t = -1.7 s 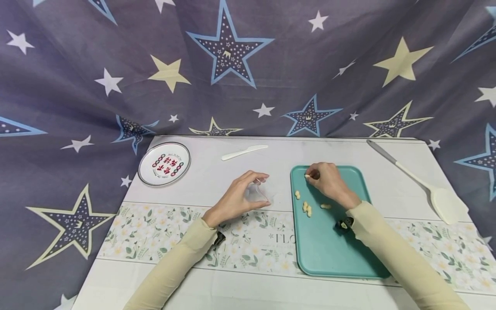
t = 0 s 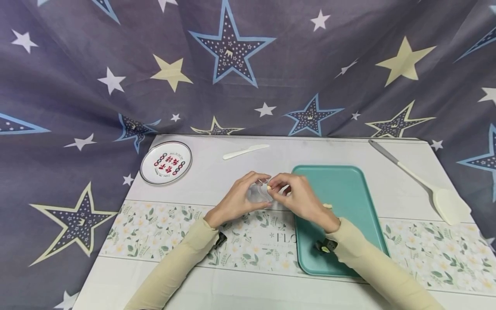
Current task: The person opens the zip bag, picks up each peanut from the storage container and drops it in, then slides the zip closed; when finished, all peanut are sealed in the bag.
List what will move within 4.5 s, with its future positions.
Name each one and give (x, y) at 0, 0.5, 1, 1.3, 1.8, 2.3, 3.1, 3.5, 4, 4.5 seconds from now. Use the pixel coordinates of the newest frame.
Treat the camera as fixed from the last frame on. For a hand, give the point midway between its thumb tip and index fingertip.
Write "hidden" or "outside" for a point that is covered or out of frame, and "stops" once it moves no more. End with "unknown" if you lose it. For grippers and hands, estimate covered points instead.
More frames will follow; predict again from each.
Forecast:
peanut: (328, 206) (328, 206) (328, 206) hidden hidden hidden (324, 206) (311, 199) (289, 193) (270, 191)
right hand: (263, 189) (262, 192) (269, 191) (280, 191) (300, 192) (314, 198) (317, 207) (304, 200) (282, 193) (264, 193)

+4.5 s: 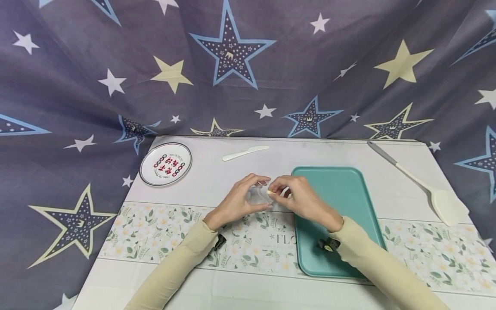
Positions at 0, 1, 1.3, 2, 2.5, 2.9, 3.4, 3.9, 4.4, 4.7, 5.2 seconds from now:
peanut: hidden hidden hidden hidden (312, 209) (313, 209) (310, 203) (297, 197) (276, 191) (268, 192) hidden
right hand: (264, 194) (272, 191) (283, 192) (301, 206) (305, 210) (307, 209) (304, 205) (290, 198) (270, 192) (262, 194) (262, 196)

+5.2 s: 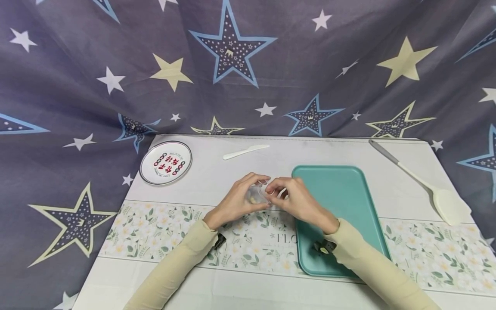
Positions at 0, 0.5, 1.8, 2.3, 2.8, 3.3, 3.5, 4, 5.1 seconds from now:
peanut: hidden hidden (307, 204) (307, 204) (299, 197) (280, 188) (273, 187) (265, 190) hidden
right hand: (262, 195) (273, 191) (300, 204) (301, 205) (292, 198) (275, 190) (267, 189) (259, 192) (277, 188)

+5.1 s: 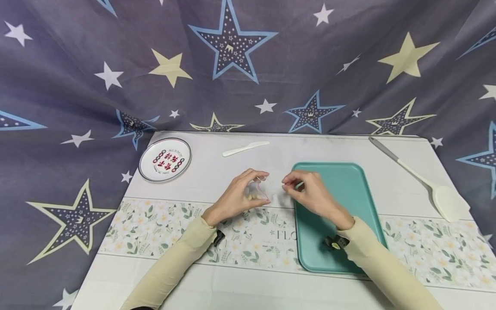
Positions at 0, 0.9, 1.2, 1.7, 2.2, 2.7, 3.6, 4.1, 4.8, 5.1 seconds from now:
peanut: hidden (299, 191) (299, 190) (299, 190) (301, 189) (295, 184) (274, 186) hidden hidden hidden
right hand: (277, 185) (294, 186) (293, 187) (293, 189) (294, 190) (289, 185) (268, 187) (264, 190) (273, 180) (268, 180)

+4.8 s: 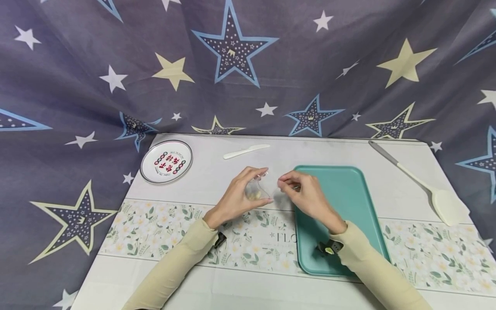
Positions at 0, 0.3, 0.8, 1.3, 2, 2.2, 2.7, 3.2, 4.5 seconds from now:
clear zip bag: (258, 191) (258, 190) (263, 189) (266, 197) (266, 202) (264, 202) stops
left hand: (264, 184) (266, 183) (268, 183) (260, 173) (252, 180) (250, 178) (248, 178) (248, 180) (244, 179)
right hand: (274, 182) (269, 182) (264, 184) (272, 179) (263, 180) (259, 180) (253, 180) (251, 180) (266, 181)

